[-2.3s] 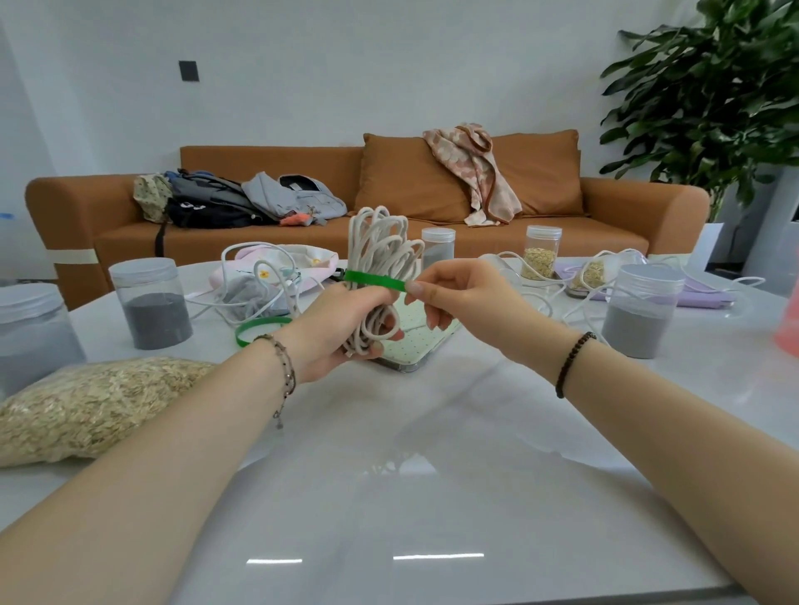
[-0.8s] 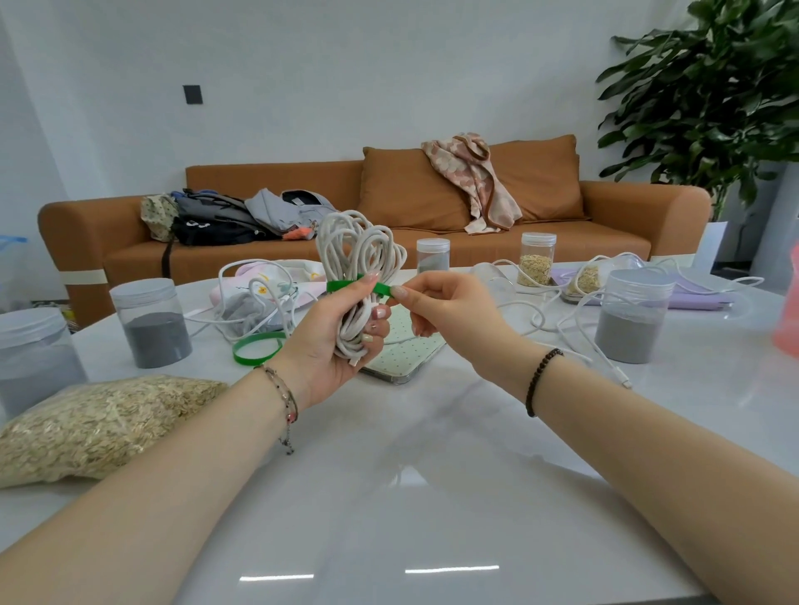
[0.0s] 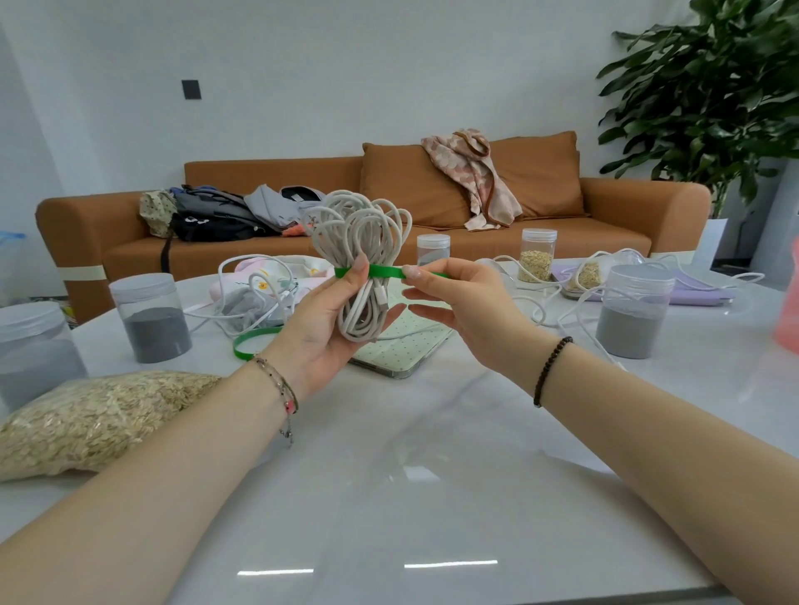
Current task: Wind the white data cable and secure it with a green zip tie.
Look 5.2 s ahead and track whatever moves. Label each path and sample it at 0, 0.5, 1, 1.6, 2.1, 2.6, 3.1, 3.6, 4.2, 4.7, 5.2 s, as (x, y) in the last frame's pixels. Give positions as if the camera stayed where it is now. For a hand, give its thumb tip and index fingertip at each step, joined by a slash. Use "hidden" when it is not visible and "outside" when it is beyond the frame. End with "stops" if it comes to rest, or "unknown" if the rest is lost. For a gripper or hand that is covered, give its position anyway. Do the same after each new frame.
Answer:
thick off-white coiled cable: (362, 262) (371, 265) (371, 264) (369, 261) (377, 266) (382, 278) (375, 274) (388, 277) (375, 281) (374, 285) (378, 271)
green zip tie: (377, 271) (369, 280) (367, 279) (375, 272) (389, 276) (397, 290) (405, 272) (406, 283) (387, 286) (387, 291) (386, 280)
left hand: (369, 260)/(387, 267) (384, 272)/(389, 271) (382, 270)/(381, 266) (379, 260)/(395, 269) (385, 266)/(403, 275) (376, 281)/(395, 278) (393, 278)/(395, 273) (389, 288)/(397, 275) (380, 282)/(383, 278) (389, 283)/(391, 277) (380, 267)/(391, 270)
right hand: (405, 273)/(407, 282) (399, 281)/(406, 284) (399, 283)/(409, 288) (398, 278)/(407, 280) (404, 277)/(407, 275) (387, 295)/(416, 300) (411, 269)/(415, 273) (411, 278)/(413, 284) (406, 276)/(414, 286) (405, 284)/(413, 295) (403, 273)/(406, 286)

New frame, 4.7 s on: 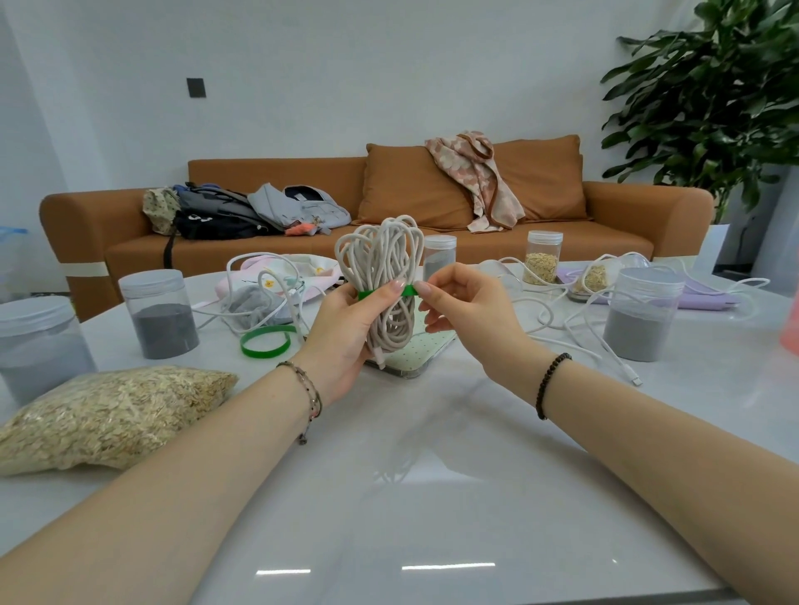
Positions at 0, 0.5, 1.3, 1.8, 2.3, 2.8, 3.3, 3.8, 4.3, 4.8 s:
thick off-white coiled cable: (385, 284) (389, 271) (410, 280) (406, 277) (405, 276) (403, 282) (405, 278) (402, 281) (391, 268) (308, 233)
green zip tie: (397, 291) (396, 280) (386, 283) (389, 281) (395, 292) (400, 285) (401, 290) (402, 293) (398, 281) (308, 244)
left hand: (400, 282)/(401, 276) (392, 266)/(402, 269) (403, 280)/(415, 293) (395, 280)/(404, 285) (400, 285)/(396, 284) (393, 276)/(400, 293) (387, 280)/(396, 283) (393, 281)/(400, 282) (390, 265)/(396, 271) (317, 226)/(316, 230)
right hand: (415, 284)/(423, 295) (414, 272)/(416, 285) (405, 283)/(408, 300) (401, 288)/(404, 301) (412, 297)/(408, 298) (411, 284)/(406, 300) (416, 289)/(413, 289) (415, 293)/(410, 292) (409, 280)/(406, 280) (406, 291)/(390, 313)

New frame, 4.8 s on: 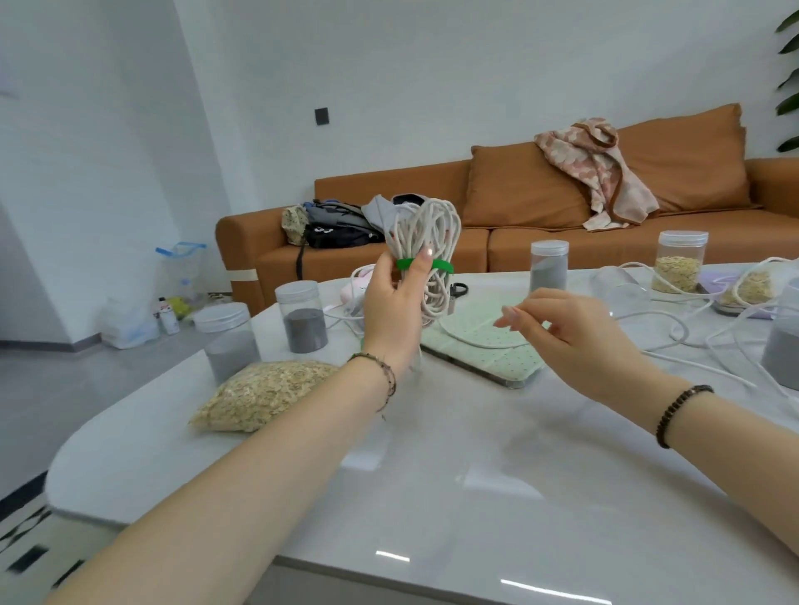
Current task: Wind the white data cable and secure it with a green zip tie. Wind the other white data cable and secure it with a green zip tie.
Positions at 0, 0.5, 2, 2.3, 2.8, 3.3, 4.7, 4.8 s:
thick off-white coiled cable: (424, 256) (442, 310) outside outside outside stops
green zip tie: (424, 264) (435, 328) outside outside outside stops
thin white data cable: (680, 337) (680, 337) (683, 350) (673, 348) (672, 347) (679, 340) (456, 287) (452, 294)
left hand: (430, 246)/(429, 249) (445, 309)/(433, 315) (662, 366)/(660, 385) (627, 351)/(632, 371) (629, 342)/(636, 360) (647, 324)/(654, 330) (436, 249)/(464, 262) (450, 255)/(471, 268)
right hand: (513, 305)/(496, 325) (466, 327)/(466, 341) outside outside (783, 375)/(759, 377) (777, 329)/(778, 336) (488, 325)/(496, 331) (489, 330)/(505, 339)

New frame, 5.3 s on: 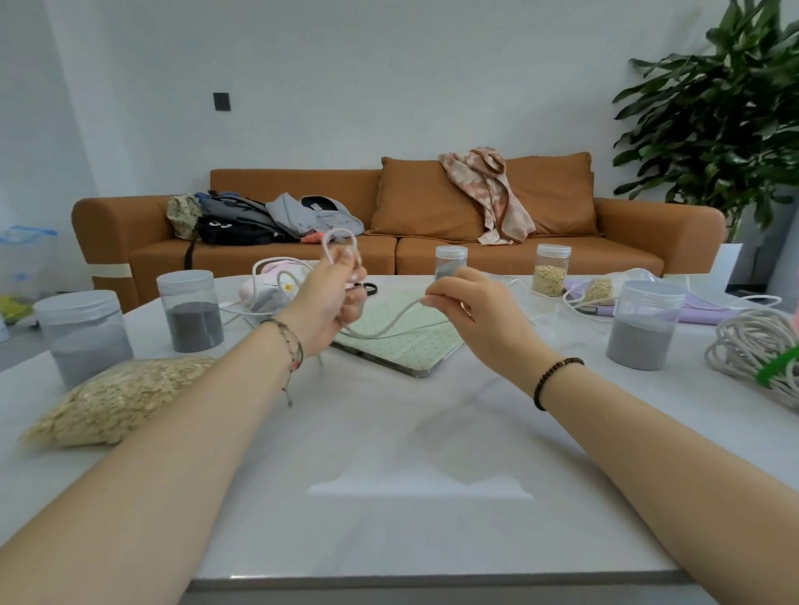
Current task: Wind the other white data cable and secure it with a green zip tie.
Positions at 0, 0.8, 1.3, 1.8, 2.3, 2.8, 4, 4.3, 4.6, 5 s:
thin white data cable: (345, 268) (405, 305) (363, 266) (394, 270) (376, 262) (314, 264) (397, 298) (378, 285) (412, 304) (359, 261)
left hand: (350, 250)/(359, 263) (418, 292)/(415, 321) (363, 252)/(378, 268) (413, 245)/(412, 289) (377, 259)/(403, 276) (305, 241)/(327, 248) (405, 293)/(405, 309) (377, 273)/(387, 294) (420, 278)/(424, 328) (369, 251)/(377, 276)
right hand: (430, 298)/(429, 304) (437, 288)/(476, 294) (462, 271)/(466, 291) (435, 282)/(443, 301) (411, 302)/(417, 312) (421, 312)/(424, 326) (423, 306)/(451, 317) (445, 290)/(458, 315) (444, 291)/(459, 315) (445, 290)/(446, 305)

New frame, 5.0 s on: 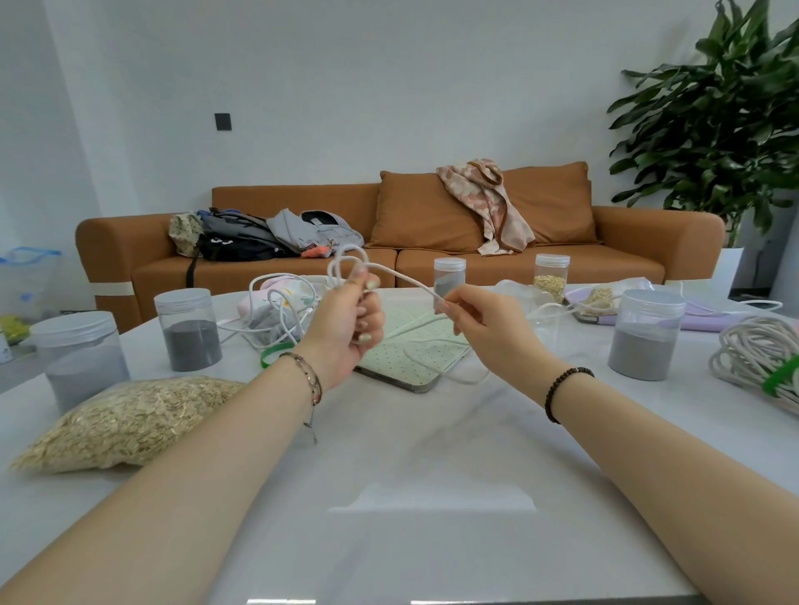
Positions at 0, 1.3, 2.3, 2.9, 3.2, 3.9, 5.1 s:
thin white data cable: (353, 277) (275, 278) (394, 329) (413, 346) (421, 348) (428, 340) (353, 275)
left hand: (363, 266)/(372, 292) (267, 251)/(297, 267) (410, 314)/(422, 328) (442, 345)/(442, 360) (441, 391)/(453, 381) (453, 353)/(449, 368) (355, 261)/(366, 282)
right hand: (441, 304)/(442, 318) (433, 315)/(429, 325) (429, 309)/(430, 314) (425, 310)/(425, 289) (434, 316)/(427, 316) (417, 298)/(467, 330) (467, 281)/(454, 302)

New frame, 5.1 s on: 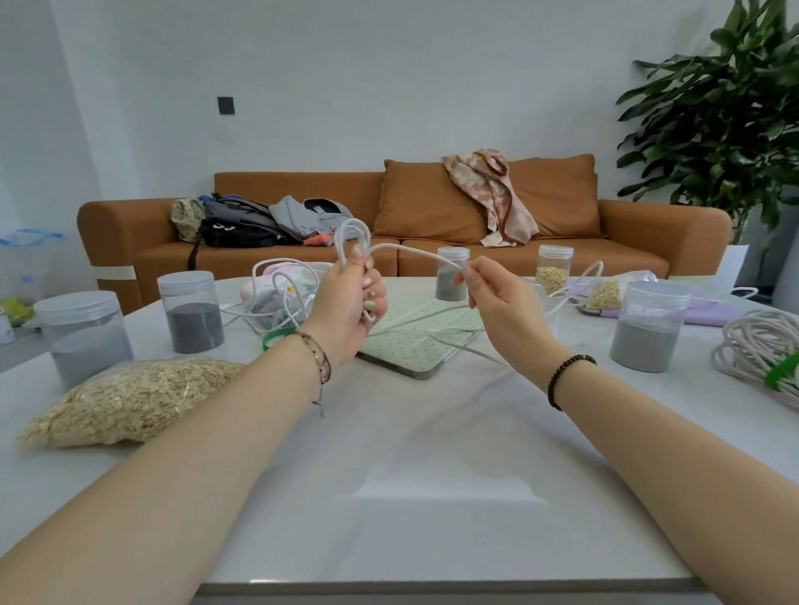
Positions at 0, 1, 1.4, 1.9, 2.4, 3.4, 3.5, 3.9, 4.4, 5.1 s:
thin white data cable: (357, 259) (392, 268) (389, 272) (308, 268) (303, 265) (406, 319) (409, 320) (411, 314) (327, 265) (372, 276)
left hand: (360, 246)/(370, 268) (421, 264)/(418, 284) (422, 270)/(416, 297) (312, 242)/(335, 257) (318, 240)/(327, 263) (431, 303)/(441, 319) (435, 305)/(443, 320) (436, 308)/(438, 323) (345, 243)/(359, 257) (391, 240)/(391, 284)
right hand: (472, 269)/(458, 289) (430, 297)/(436, 318) (426, 304)/(438, 327) (429, 301)/(456, 327) (443, 287)/(464, 308) (432, 283)/(435, 296) (439, 279)/(442, 293) (439, 278)/(449, 300) (447, 274)/(449, 293) (413, 302)/(415, 320)

